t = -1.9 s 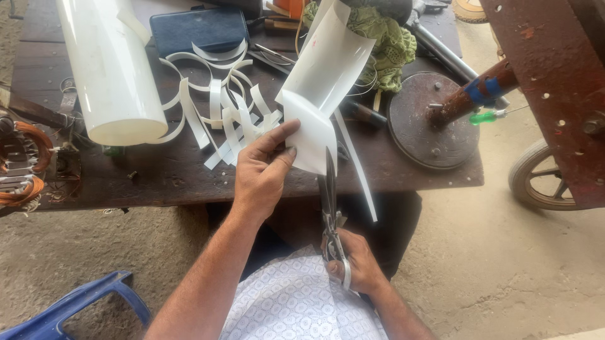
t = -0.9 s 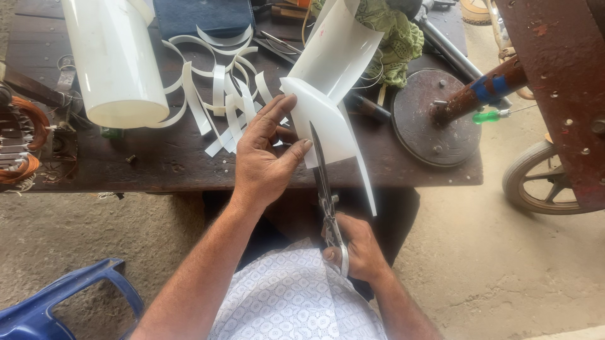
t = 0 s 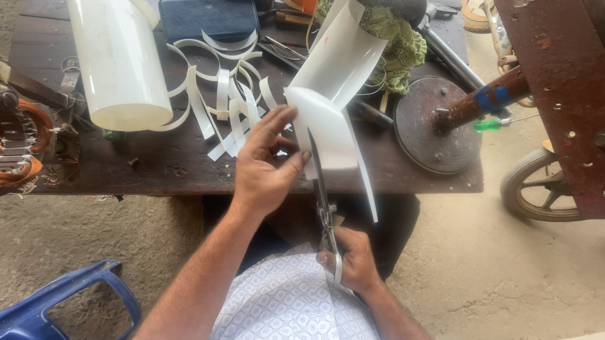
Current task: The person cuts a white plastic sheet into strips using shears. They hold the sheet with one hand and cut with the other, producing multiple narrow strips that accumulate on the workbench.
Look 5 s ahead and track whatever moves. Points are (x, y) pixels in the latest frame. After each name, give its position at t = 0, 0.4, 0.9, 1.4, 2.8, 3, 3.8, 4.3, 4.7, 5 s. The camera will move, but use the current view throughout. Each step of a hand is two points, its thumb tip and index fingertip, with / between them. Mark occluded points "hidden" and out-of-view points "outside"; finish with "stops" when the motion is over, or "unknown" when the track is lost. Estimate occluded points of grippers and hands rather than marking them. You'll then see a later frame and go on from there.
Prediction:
large metal shears: (325, 215) (327, 209) (329, 202) (329, 190) (321, 199) (323, 201) (339, 190) (358, 204) (355, 220) (339, 221)
small white plastic sheet: (323, 130) (330, 137) (338, 140) (346, 140) (330, 144) (332, 145) (309, 144) (325, 144) (321, 132) (324, 122)
narrow white plastic strip: hidden hidden hidden hidden (306, 161) (309, 164) (252, 125) hidden hidden hidden
left hand: (308, 159)/(297, 116) (312, 170)/(304, 125) (316, 179)/(311, 134) (319, 185)/(316, 143) (299, 139)/(297, 121) (298, 140)/(296, 121) (245, 109)/(233, 86) (298, 160)/(320, 144) (309, 137)/(309, 103) (308, 141)/(302, 107)
right hand: (318, 255)/(329, 254) (318, 249)/(326, 251) (317, 240)/(328, 241) (315, 231)/(322, 230) (318, 240)/(326, 243) (316, 240)/(326, 243) (334, 233)/(339, 240) (348, 250)/(348, 248) (334, 259)/(342, 253) (339, 264)/(335, 256)

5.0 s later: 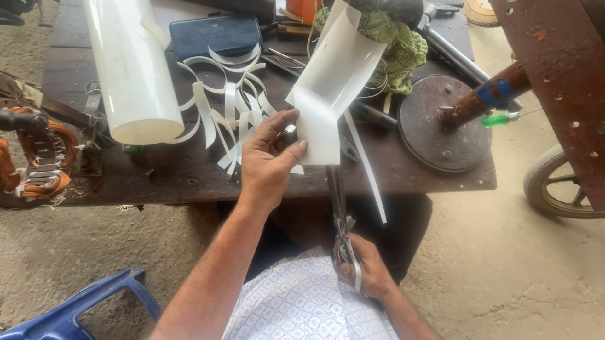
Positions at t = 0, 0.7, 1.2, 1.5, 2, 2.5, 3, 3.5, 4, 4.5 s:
large metal shears: (341, 225) (337, 211) (330, 210) (329, 210) (328, 214) (323, 212) (320, 208) (321, 206) (350, 203) (377, 216)
small white plastic sheet: (318, 128) (317, 131) (314, 134) (313, 134) (314, 139) (311, 141) (317, 151) (327, 140) (343, 130) (354, 113)
narrow white plastic strip: hidden hidden hidden hidden hidden hidden (300, 163) (299, 163) (285, 185) (264, 161)
left hand: (303, 147)/(296, 115) (308, 155)/(303, 129) (306, 157)/(297, 126) (306, 158)/(297, 127) (303, 166)/(296, 134) (303, 177)/(294, 145) (301, 177)/(294, 143) (300, 178)/(293, 147) (286, 145)/(291, 122) (349, 137)/(349, 138)
right hand: (342, 266)/(340, 260) (334, 255)/(337, 249) (330, 254)/(336, 250) (327, 254)/(335, 251) (324, 255)/(334, 258) (319, 250)/(325, 253) (313, 248)/(321, 248) (312, 239)/(318, 247) (347, 248)/(343, 248) (373, 267)/(355, 250)

